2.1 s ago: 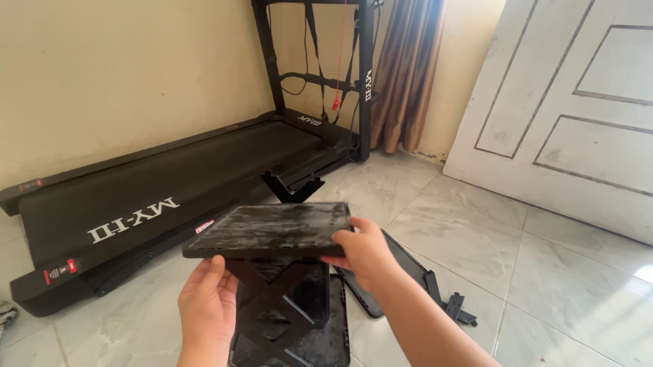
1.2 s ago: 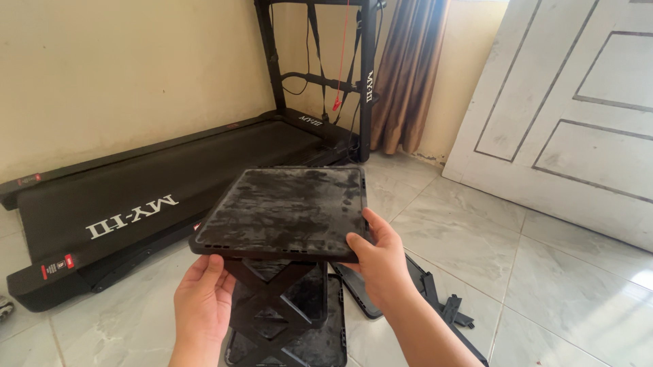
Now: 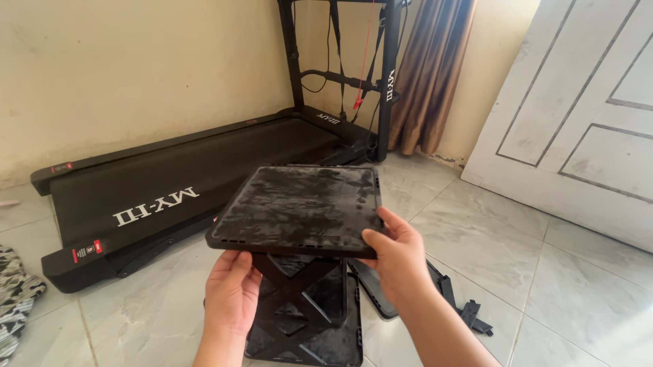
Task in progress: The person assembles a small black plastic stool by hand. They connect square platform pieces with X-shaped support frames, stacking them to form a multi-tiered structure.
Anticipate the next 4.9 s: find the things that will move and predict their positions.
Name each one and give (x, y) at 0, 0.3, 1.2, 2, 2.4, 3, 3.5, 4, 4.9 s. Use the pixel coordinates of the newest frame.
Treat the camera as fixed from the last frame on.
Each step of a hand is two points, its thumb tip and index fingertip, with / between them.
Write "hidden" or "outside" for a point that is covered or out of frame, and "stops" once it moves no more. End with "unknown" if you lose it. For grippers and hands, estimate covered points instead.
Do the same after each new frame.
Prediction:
dusty black square platform: (304, 210) (304, 210) (305, 209) (289, 209) (287, 209) (283, 208) (281, 209) (293, 200) (286, 201)
black tiered stool base with X supports: (301, 308) (298, 305) (302, 307) (282, 303) (281, 304) (269, 301) (267, 300) (279, 294) (274, 296)
left hand: (243, 253)/(243, 241) (245, 254)/(244, 241) (241, 238)/(247, 236) (321, 258)/(312, 252) (323, 261)/(313, 255) (321, 265)/(297, 258) (318, 264)/(292, 258) (320, 258)/(300, 249) (316, 266)/(302, 252)
right hand: (367, 232)/(379, 209) (368, 234)/(379, 213) (361, 233)/(373, 210) (324, 253)/(325, 233) (328, 264)/(329, 236) (333, 261)/(329, 242) (334, 260)/(327, 244) (340, 259)/(324, 241) (326, 261)/(317, 242)

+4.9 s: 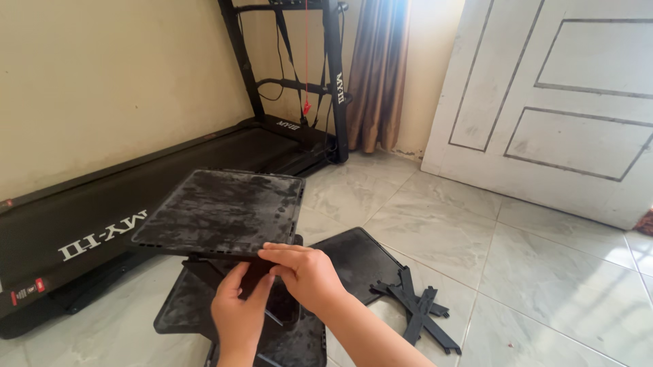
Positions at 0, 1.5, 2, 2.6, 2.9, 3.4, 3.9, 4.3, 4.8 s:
dusty black square platform: (229, 213) (242, 215) (240, 218) (245, 204) (260, 206) (249, 213) (222, 213) (219, 211) (204, 235)
right hand: (273, 268)/(261, 251) (280, 240)/(281, 236) (303, 246)/(287, 245) (293, 259)/(277, 235) (270, 289)/(270, 253) (270, 276)/(255, 253) (275, 270)/(260, 255) (273, 268)/(260, 254) (272, 270)/(244, 255)

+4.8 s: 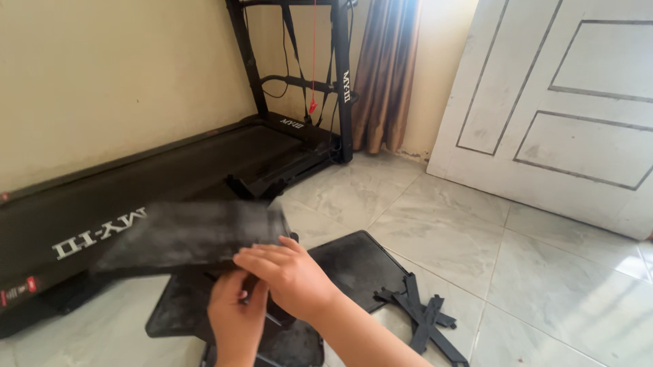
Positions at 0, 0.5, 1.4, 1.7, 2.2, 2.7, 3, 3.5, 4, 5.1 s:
dusty black square platform: (199, 236) (199, 260) (207, 243) (206, 246) (211, 259) (229, 246) (230, 250) (235, 243) (231, 216) (248, 211)
black tiered stool base with X supports: (219, 311) (225, 291) (219, 295) (217, 299) (213, 302) (223, 307) (234, 335) stops
left hand: (264, 279)/(250, 268) (265, 275)/(259, 266) (249, 270)/(245, 269) (248, 270)/(246, 269) (253, 266)/(251, 265) (263, 271)/(262, 264) (245, 266)/(239, 257) (171, 256)/(179, 246) (142, 264)/(134, 253) (180, 259)/(189, 262)
right hand: (268, 276)/(240, 260) (271, 268)/(266, 253) (257, 270)/(258, 253) (255, 272)/(254, 255) (303, 266)/(281, 244) (310, 235)/(308, 245) (314, 232)/(315, 241) (346, 198)/(321, 208) (287, 265)/(286, 239) (291, 252)/(298, 231)

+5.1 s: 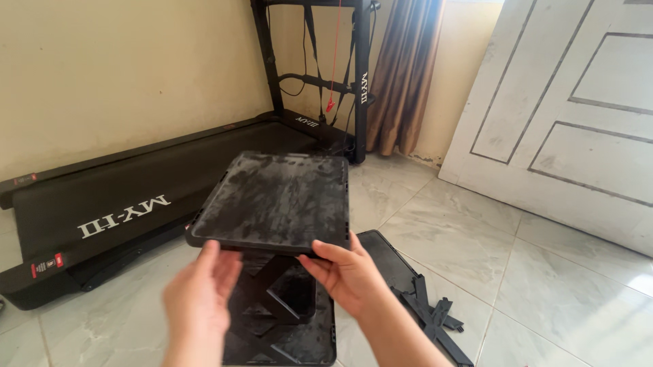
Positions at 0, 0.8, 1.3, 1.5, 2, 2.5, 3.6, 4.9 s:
dusty black square platform: (278, 203) (277, 206) (261, 198) (263, 205) (250, 209) (250, 209) (248, 212) (238, 215)
black tiered stool base with X supports: (278, 309) (278, 309) (261, 301) (264, 301) (261, 306) (266, 303) (270, 303) (265, 307)
left hand: (213, 245)/(220, 248) (227, 239)/(227, 241) (266, 248)/(270, 261) (268, 257)/(271, 261) (270, 262)/(269, 257) (264, 263)/(266, 259) (264, 268)/(265, 264) (212, 262)/(215, 276)
right hand: (318, 243)/(323, 224) (344, 216)/(335, 217) (296, 244)/(300, 233) (297, 244)/(300, 236) (298, 242)/(295, 240) (291, 238)/(290, 236) (295, 248)/(292, 240) (307, 239)/(326, 206)

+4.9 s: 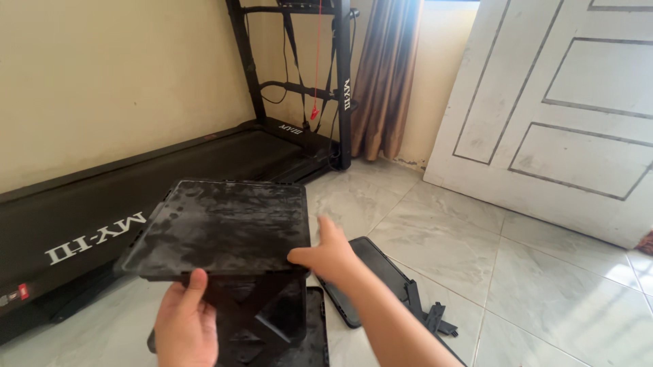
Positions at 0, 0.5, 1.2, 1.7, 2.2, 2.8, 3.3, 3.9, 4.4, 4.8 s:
dusty black square platform: (225, 227) (247, 230) (245, 235) (233, 238) (245, 224) (283, 229) (228, 227) (229, 226) (225, 226) (222, 223)
black tiered stool base with X supports: (255, 321) (269, 334) (259, 335) (267, 320) (262, 308) (298, 302) (223, 320) (228, 325) (226, 325) (222, 322)
left hand: (198, 276)/(202, 291) (234, 286)/(236, 288) (242, 299)/(229, 279) (253, 295)/(241, 279) (208, 265)/(186, 266) (261, 302)/(248, 296) (229, 280)/(174, 277) (221, 282)/(219, 277) (224, 277)/(224, 274) (221, 273)/(207, 261)
right hand: (296, 248)/(314, 214) (259, 290)/(235, 267) (260, 302)/(241, 273) (314, 259)/(286, 253) (325, 226)/(311, 226) (224, 286)/(232, 271) (249, 285)/(230, 263) (241, 281)/(233, 260) (229, 279)/(224, 259) (232, 278)/(220, 260)

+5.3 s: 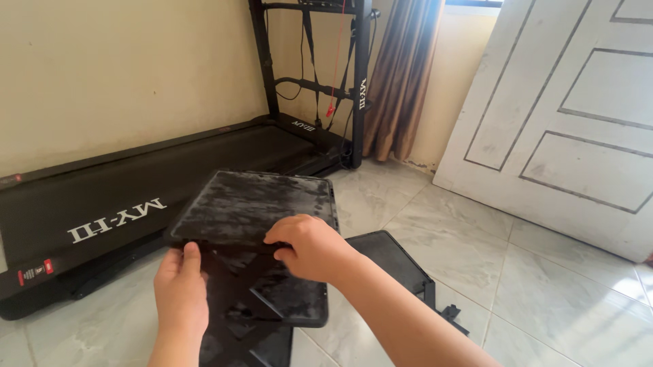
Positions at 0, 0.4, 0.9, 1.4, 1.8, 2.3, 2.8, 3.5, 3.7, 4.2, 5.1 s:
dusty black square platform: (259, 211) (275, 213) (275, 216) (270, 213) (264, 215) (244, 225) (215, 221) (220, 222) (219, 226) (216, 223) (189, 212)
black tiered stool base with X supports: (255, 304) (280, 305) (286, 306) (279, 305) (267, 305) (247, 313) (232, 310) (231, 313) (231, 316) (233, 312) (216, 304)
left hand: (194, 244)/(200, 242) (220, 265)/(220, 262) (220, 269)/(223, 261) (192, 264)/(214, 261) (181, 252)/(202, 264) (158, 237)/(155, 247) (142, 258)/(127, 239) (140, 258)/(127, 239) (144, 261)/(128, 244) (117, 274)/(112, 269) (291, 275)/(281, 277)
right hand: (279, 254)/(266, 241) (240, 276)/(238, 264) (240, 283)/(237, 262) (231, 281)/(221, 242) (292, 222)/(290, 207) (277, 243)/(293, 230) (308, 219)/(326, 204) (288, 231)/(280, 222) (292, 231)/(281, 227) (302, 248)/(301, 234) (379, 259)/(380, 240)

